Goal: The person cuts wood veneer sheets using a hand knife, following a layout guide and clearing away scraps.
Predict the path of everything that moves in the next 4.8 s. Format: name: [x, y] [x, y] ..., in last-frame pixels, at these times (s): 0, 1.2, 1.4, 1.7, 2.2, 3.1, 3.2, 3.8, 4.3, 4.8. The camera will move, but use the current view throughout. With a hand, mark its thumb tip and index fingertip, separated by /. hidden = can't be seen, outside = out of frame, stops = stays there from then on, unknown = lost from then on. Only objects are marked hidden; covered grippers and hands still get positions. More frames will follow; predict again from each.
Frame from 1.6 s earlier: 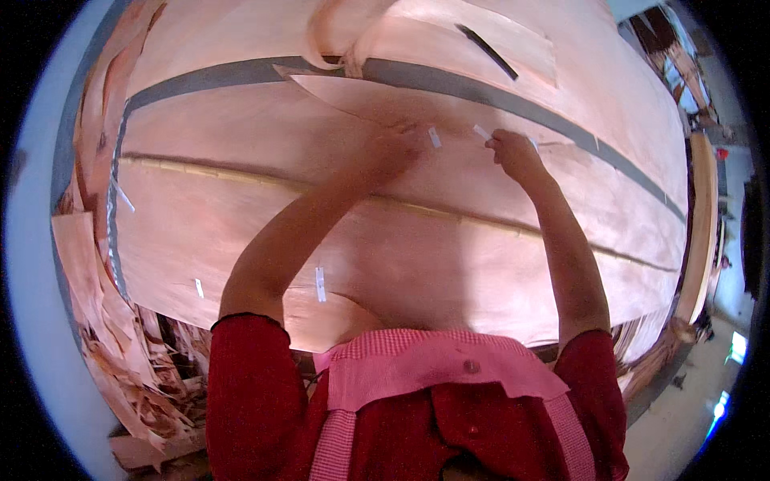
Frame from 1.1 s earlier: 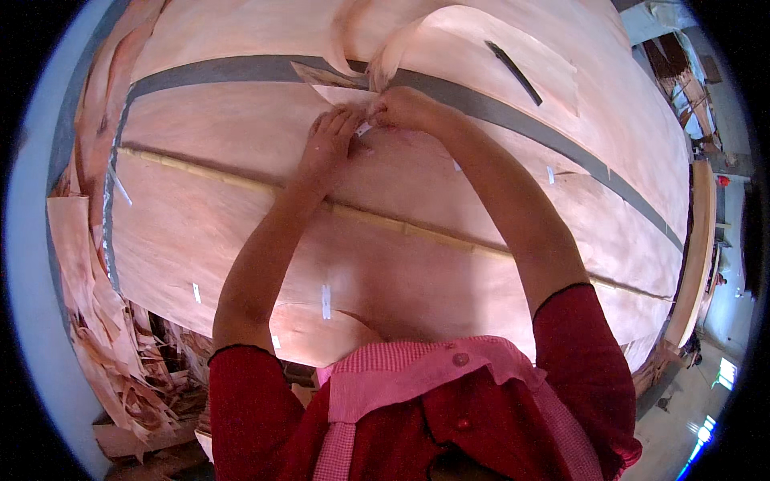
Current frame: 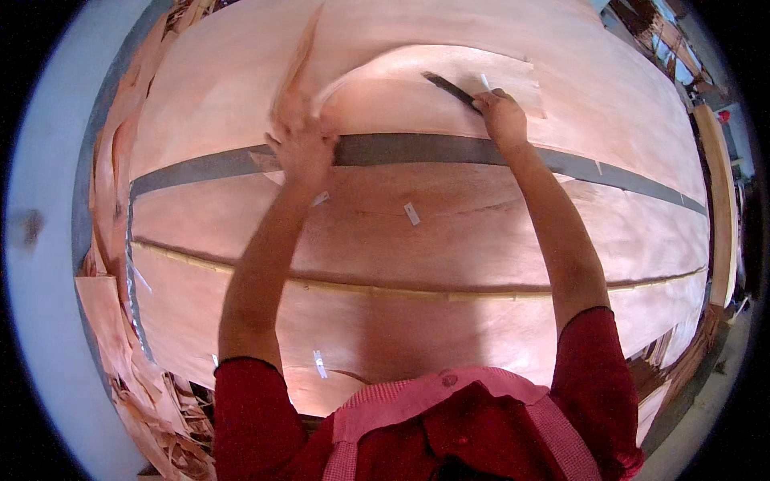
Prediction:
black hand knife: [452, 91] [350, 397] [241, 414] [175, 381] [111, 276] [167, 339] [173, 342] [167, 358] [188, 402] [171, 342]
long bamboo pole: [397, 292] [397, 292] [397, 292] [397, 292] [397, 292] [199, 256] [222, 267] [181, 358] [159, 313] [161, 362]
large patched veneer sheet: [403, 271] [403, 271] [403, 271] [403, 271] [403, 271] [403, 271] [403, 271] [341, 268] [354, 321] [334, 319]
long curled veneer strip: [391, 66] [371, 50] stops
small white tape piece: [486, 83] [329, 388] [231, 412] [172, 404] [152, 348] hidden hidden hidden hidden hidden
left hand: [327, 137]/[319, 122] [287, 383]/[286, 362] [231, 418]/[240, 415] [171, 405]/[173, 403] [150, 347]/[152, 344] [138, 256]/[132, 241] [156, 253]/[154, 241] [144, 239]/[148, 232] [150, 321]/[151, 312] [139, 291]/[142, 277]
right hand: [480, 107]/[478, 97] [338, 399]/[346, 404] [241, 424]/[246, 420] [177, 393]/[186, 388] [116, 289]/[120, 276] [161, 343]/[164, 337] [165, 347]/[169, 341] [159, 350]/[165, 346] [185, 386]/[183, 381] [167, 344]/[171, 345]

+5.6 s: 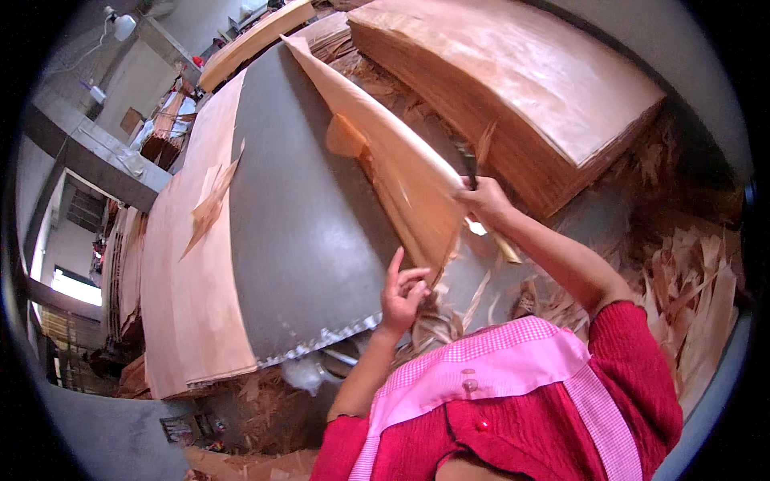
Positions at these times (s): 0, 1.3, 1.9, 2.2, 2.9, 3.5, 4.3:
black hand knife: [470, 171] [646, 65] [650, 91] [653, 96] [652, 96] [656, 103] hidden
long bamboo pole: [503, 244] [661, 99] hidden hidden hidden [657, 122] [659, 120]
large patched veneer sheet: [391, 162] [528, 59] [544, 70] [546, 75] [546, 84] [554, 92] [560, 115]
left hand: [421, 281]/[399, 252] [553, 128]/[539, 132] [581, 138]/[575, 145] [585, 164]/[577, 172] [577, 176]/[570, 180] [570, 161]/[570, 165] [568, 168]/[567, 172]
right hand: [453, 194]/[462, 198] [645, 73]/[643, 74] [647, 93]/[645, 90] [652, 94]/[651, 93] [653, 94]/[652, 91] [652, 102]/[653, 109] [653, 102]/[653, 104]

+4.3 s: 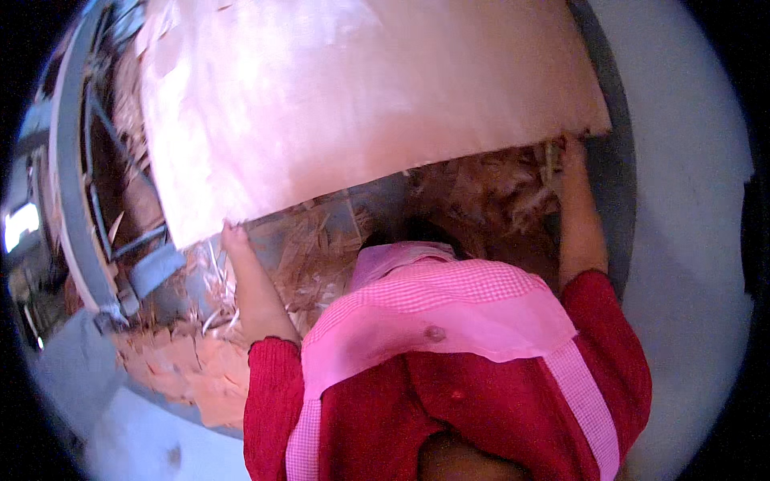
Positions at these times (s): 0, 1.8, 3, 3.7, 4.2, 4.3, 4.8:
black hand knife: hidden [344, 209] [254, 286] [251, 271] [284, 306] [272, 296] [147, 289]
long bamboo pole: [550, 162] [232, 41] [238, 50] [209, 84] [210, 119] [193, 139] [76, 226]
large patched veneer sheet: [349, 66] [266, 30] stops
small veneer offcut: [150, 30] [150, 30] [156, 45] [142, 109] [168, 205] [156, 231] [144, 345]
left hand: [222, 219]/[230, 215] [206, 201]/[194, 185] [156, 62]/[149, 61] [159, 111]/[158, 103] [183, 218]/[187, 203] [167, 237]/[170, 223] [142, 338]/[143, 334]
right hand: [560, 129]/[560, 131] [328, 214]/[338, 213] [248, 281]/[254, 279] [243, 273]/[245, 280] [273, 304]/[285, 300] [265, 299]/[276, 296] [144, 292]/[152, 293]

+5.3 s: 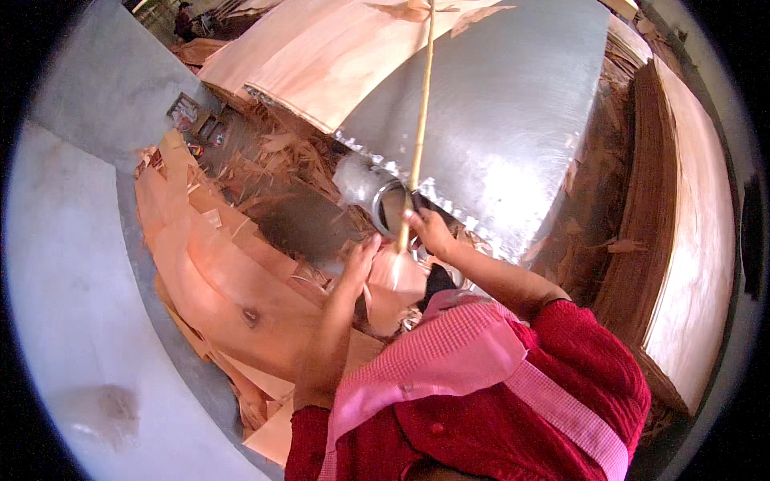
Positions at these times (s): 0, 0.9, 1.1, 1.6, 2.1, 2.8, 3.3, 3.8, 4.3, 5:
black hand knife: [416, 204] [341, 108] [346, 96] [351, 127] [354, 131] [352, 125] [289, 60] [255, 71] [310, 30] [486, 186]
long bamboo pole: [425, 102] [289, 73] [300, 68] [313, 47] [307, 49] [306, 57] [325, 42] [302, 54] [271, 74] hidden
large split veneer sheet: [349, 42] [288, 44] [295, 44] [308, 43] [316, 51] [314, 57] [261, 21] [235, 21] [270, 25] [310, 26]
small veneer offcut: [395, 286] [219, 128] [228, 120] [238, 103] [232, 103] [229, 111] [232, 121] [244, 105] [223, 84] [237, 146]
left hand: [378, 246]/[382, 244] [243, 137]/[235, 144] [256, 128]/[250, 134] [264, 112]/[258, 116] [264, 112]/[262, 115] [261, 120]/[259, 122] [261, 131]/[262, 129] [278, 110]/[282, 98] [251, 76]/[268, 58] [265, 139]/[271, 139]
right hand: [406, 214]/[406, 223] [343, 117]/[347, 115] [348, 104]/[355, 102] [340, 132]/[350, 134] [343, 137]/[349, 144] [344, 130]/[347, 136] [285, 61]/[290, 56] [258, 73]/[265, 71] [299, 46]/[301, 51] [469, 195]/[471, 196]

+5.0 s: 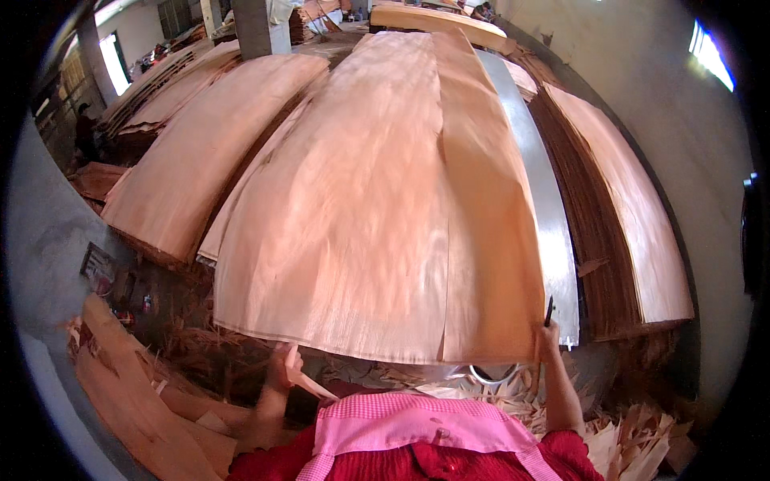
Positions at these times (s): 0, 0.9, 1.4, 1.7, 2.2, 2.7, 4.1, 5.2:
black hand knife: [549, 311] [545, 371] [568, 385] [593, 394] [594, 389] [502, 318] [527, 285] [550, 296]
long bamboo pole: hidden hidden [569, 368] [595, 380] [607, 276] [469, 214] [423, 181] [471, 215]
large split veneer sheet: [379, 192] [428, 209] [478, 217] [528, 239] [493, 227] [457, 209] [478, 209] [506, 226]
small veneer offcut: [313, 386] [315, 362] [339, 358] [352, 356] [374, 352] hidden hidden hidden
long curled veneer strip: [359, 134] [359, 134] [359, 134] [359, 134] [359, 134] [465, 140] [496, 118] [496, 118]
left hand: [293, 340]/[299, 337] [314, 320]/[315, 326] [392, 312]/[393, 294] [393, 311]/[392, 292] [396, 310]/[392, 291] [412, 316]/[407, 299] [387, 309]/[368, 295] [435, 347]/[419, 334]
right hand: [539, 324]/[537, 323] [532, 371]/[534, 374] [554, 389]/[551, 391] [580, 396]/[579, 399] [583, 388]/[583, 388] [486, 333]/[485, 336] [534, 291]/[535, 274] [554, 303]/[557, 287]

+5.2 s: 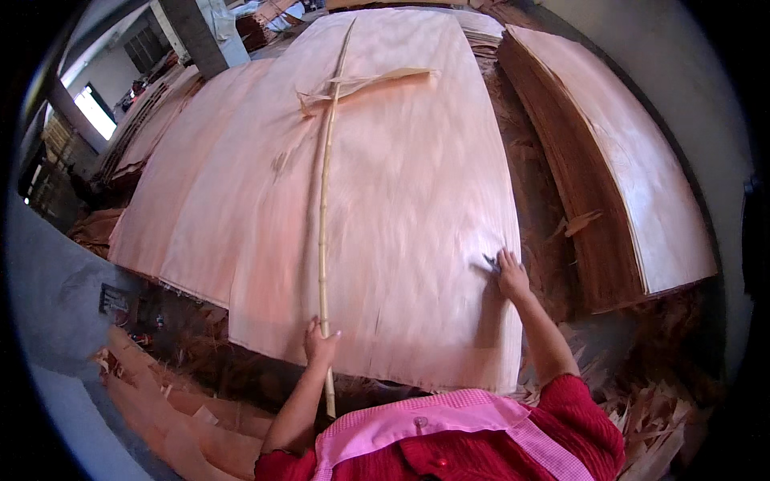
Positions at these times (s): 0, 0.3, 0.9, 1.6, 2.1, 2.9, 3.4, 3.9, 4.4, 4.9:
black hand knife: [492, 263] [481, 272] [507, 261] [462, 296] [466, 308] [384, 359] [371, 423] [381, 390] [402, 388] [414, 360]
long bamboo pole: [325, 192] [330, 181] [349, 205] [319, 198] [275, 188] [289, 316] stops
large split veneer sheet: [385, 192] [390, 187] [394, 204] [399, 212] [393, 242] [433, 327] stops
left hand: [339, 332]/[324, 319] [341, 327]/[320, 308] [378, 316]/[358, 297] [317, 298]/[304, 285] [251, 270]/[243, 266] [317, 385]/[320, 382] [364, 406]/[370, 404] [366, 395]/[366, 393] [393, 375]/[391, 377] [303, 372]/[306, 371]
right hand: [498, 272]/[502, 251] [488, 279]/[493, 258] [514, 271]/[521, 252] [475, 299]/[470, 276] [472, 313]/[471, 293] [375, 361]/[382, 360] [365, 430]/[368, 423] [366, 404]/[367, 400] [404, 396]/[409, 388] [394, 359]/[393, 356]

